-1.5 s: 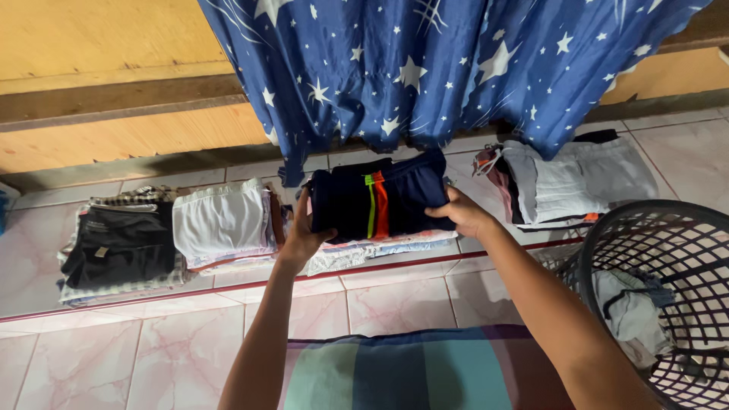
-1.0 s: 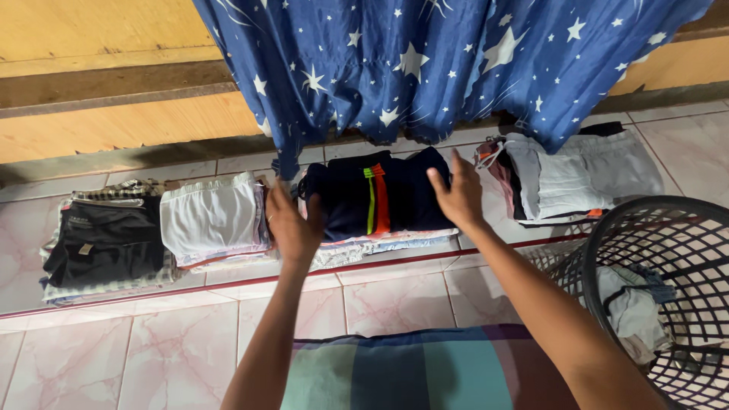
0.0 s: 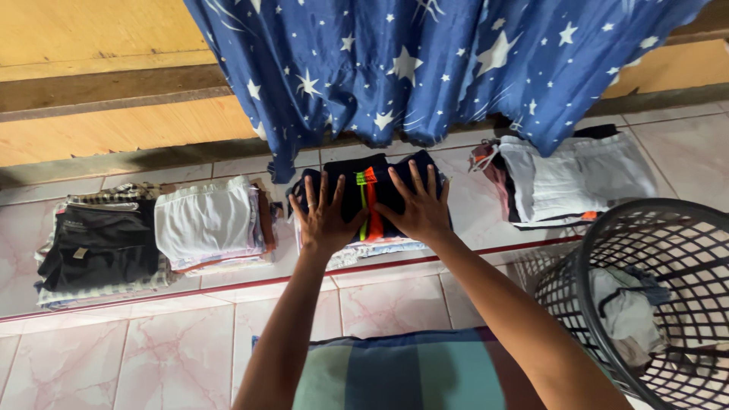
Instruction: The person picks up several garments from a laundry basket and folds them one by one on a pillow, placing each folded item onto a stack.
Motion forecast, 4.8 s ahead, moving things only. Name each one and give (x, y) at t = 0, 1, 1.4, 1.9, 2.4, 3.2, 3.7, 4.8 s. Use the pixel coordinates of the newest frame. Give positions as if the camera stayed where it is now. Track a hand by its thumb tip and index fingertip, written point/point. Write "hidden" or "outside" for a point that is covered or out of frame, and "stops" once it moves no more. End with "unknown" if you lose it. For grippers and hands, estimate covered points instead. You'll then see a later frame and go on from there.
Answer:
white shorts with pastel waistband: (627, 313) (627, 313) (627, 313) (627, 313) (639, 316) outside outside hidden
left hand: (367, 212)/(341, 175) (608, 245)/(606, 192) (651, 273)/(649, 229) (593, 285)/(615, 266) (596, 285)/(616, 264) (654, 247)/(640, 266) (660, 248)/(649, 258) (527, 275)/(526, 216)
right hand: (377, 211)/(391, 167) (612, 239)/(652, 205) (657, 265)/(697, 244) (618, 311)/(610, 282) (591, 300)/(603, 275) (673, 286)/(654, 273) outside (672, 259)/(665, 280)

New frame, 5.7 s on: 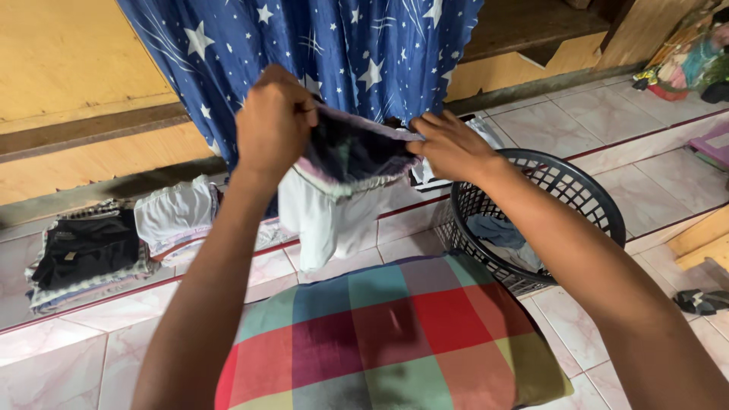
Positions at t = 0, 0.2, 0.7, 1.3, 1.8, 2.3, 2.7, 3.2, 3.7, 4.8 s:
white shorts with pastel waistband: (342, 188) (326, 187) (364, 182) (360, 156) (345, 193) (352, 205) (350, 197) (367, 290) (383, 341) (387, 364)
left hand: (303, 110)/(309, 113) (266, 122)/(271, 115) (287, 186)/(302, 186) (267, 182)/(276, 169) (271, 171)/(266, 168) (285, 182)/(271, 180) (282, 184)/(275, 169) (298, 334)/(314, 313) outside/(330, 400) (362, 342)/(357, 344)
right hand: (431, 158)/(418, 152) (396, 183)/(405, 159) (440, 127)/(446, 114) (424, 167)/(440, 155) (415, 159)/(422, 137) (417, 154)/(424, 139) (418, 159)/(416, 134) (446, 305)/(431, 302) (484, 377)/(469, 374) (385, 322)/(387, 314)

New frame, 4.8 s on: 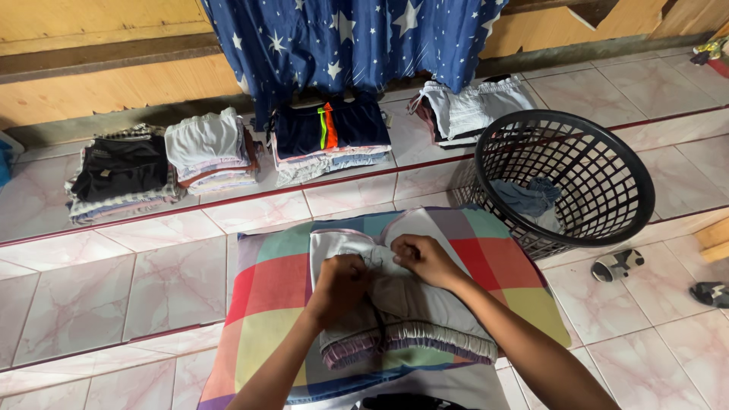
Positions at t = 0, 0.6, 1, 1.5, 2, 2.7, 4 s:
white shorts with pastel waistband: (393, 296) (392, 296) (394, 297) (394, 296) (395, 294) (389, 256) (380, 238)
left hand: (371, 275)/(366, 276) (366, 250)/(359, 256) (340, 243)/(342, 243) (336, 266)/(334, 241) (312, 335)/(365, 295) (313, 264)/(327, 265) (363, 269)/(359, 239)
right hand: (395, 262)/(397, 255) (389, 270)/(389, 250) (385, 296)/(377, 272) (398, 283)/(378, 257) (486, 319)/(441, 298) (467, 260)/(456, 254) (402, 252)/(388, 246)

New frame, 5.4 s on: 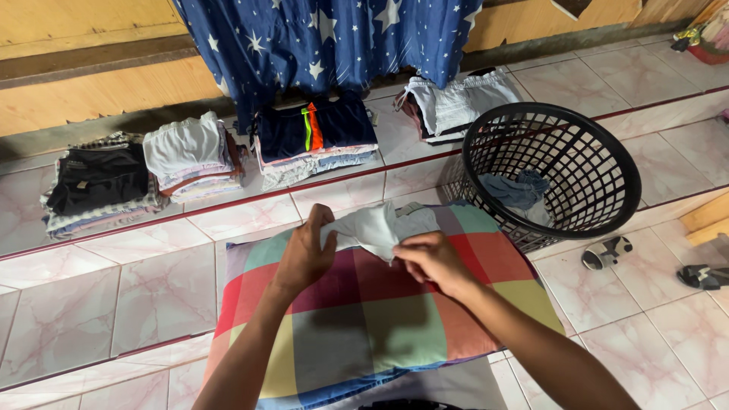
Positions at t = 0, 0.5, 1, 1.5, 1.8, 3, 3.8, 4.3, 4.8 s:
white shorts with pastel waistband: (370, 230) (367, 239) (365, 238) (364, 239) (372, 238) (312, 91) (314, 126) (308, 116) (308, 116)
left hand: (335, 233)/(328, 217) (338, 248)/(340, 225) (337, 245)/(344, 222) (339, 240)/(346, 216) (340, 259)/(345, 230) (269, 101)/(266, 83) (275, 158)/(278, 143) (302, 123)/(295, 104) (317, 123)/(294, 106)
right hand: (398, 252)/(400, 262) (402, 235)/(413, 240) (381, 260)/(390, 214) (391, 250)/(378, 221) (398, 244)/(392, 231) (351, 95)/(351, 80) (347, 152)/(341, 133) (325, 131)/(329, 100) (321, 129)/(323, 105)

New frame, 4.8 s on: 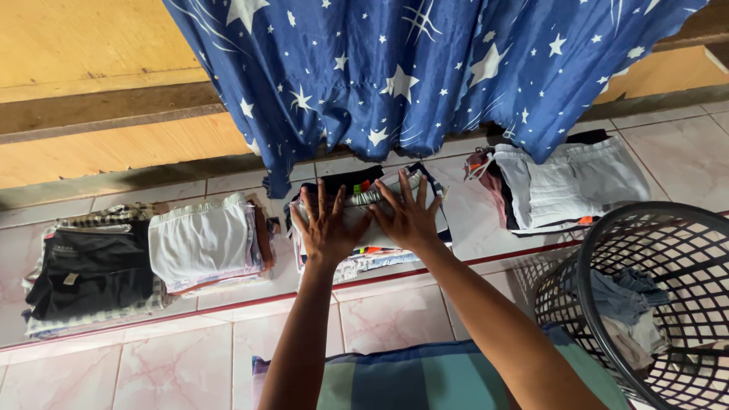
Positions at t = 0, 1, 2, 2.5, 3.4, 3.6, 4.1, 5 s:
light blue denim shorts: (624, 294) (624, 294) (624, 294) (594, 286) (601, 291) (620, 296) (644, 309) outside
left hand: (370, 215)/(341, 185) (441, 208)/(427, 168) (607, 262)/(592, 242) (609, 262)/(600, 257) (611, 267)/(596, 259) (594, 268)/(575, 262) (568, 275)/(557, 234) outside/(454, 338)
right hand: (372, 212)/(377, 181) (475, 204)/(484, 173) (606, 308)/(624, 292) (599, 306)/(609, 300) (627, 286)/(641, 289) (671, 283)/(692, 276) (668, 270)/(690, 265) outside/(541, 380)

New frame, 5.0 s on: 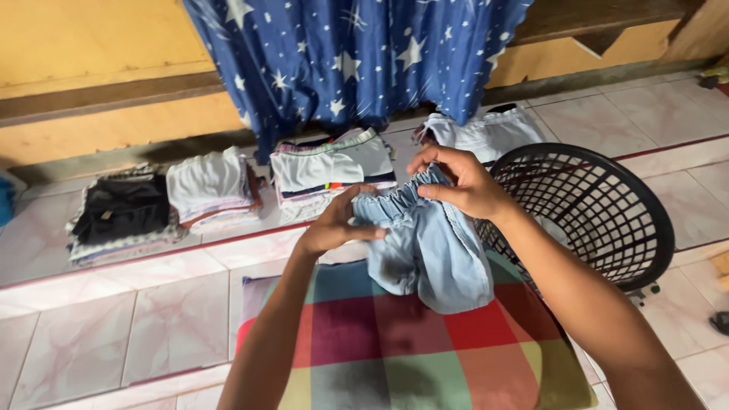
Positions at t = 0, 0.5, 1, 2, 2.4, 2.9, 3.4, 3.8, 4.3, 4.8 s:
white shorts with pastel waistband: (330, 165) (330, 165) (330, 165) (330, 165) (332, 162) (358, 153) (385, 143) (406, 141) (418, 135) (421, 136)
light blue denim shorts: (424, 241) (378, 314) (399, 319) (399, 319) (399, 319) hidden hidden hidden hidden hidden
stack of folded pastel clothes: (319, 203) (319, 203) (319, 203) (332, 202) (333, 203) (357, 189) (379, 177) (397, 174) (409, 169) (419, 171)
left hand: (382, 237)/(381, 189) (347, 284)/(351, 258) (335, 239)/(316, 217) (296, 182)/(281, 177) (298, 180)/(281, 180) (326, 169)/(319, 167) (355, 156)/(350, 156) (374, 155)/(369, 152) (389, 149)/(377, 149) (389, 151)/(376, 149)
right hand: (420, 197)/(413, 174) (409, 253)/(393, 243) (390, 242)/(389, 234) (320, 179)/(321, 153) (324, 179)/(323, 157) (354, 166)/(354, 147) (383, 154)/(384, 136) (403, 153)/(405, 135) (417, 147)/(420, 127) (514, 125)/(522, 131)

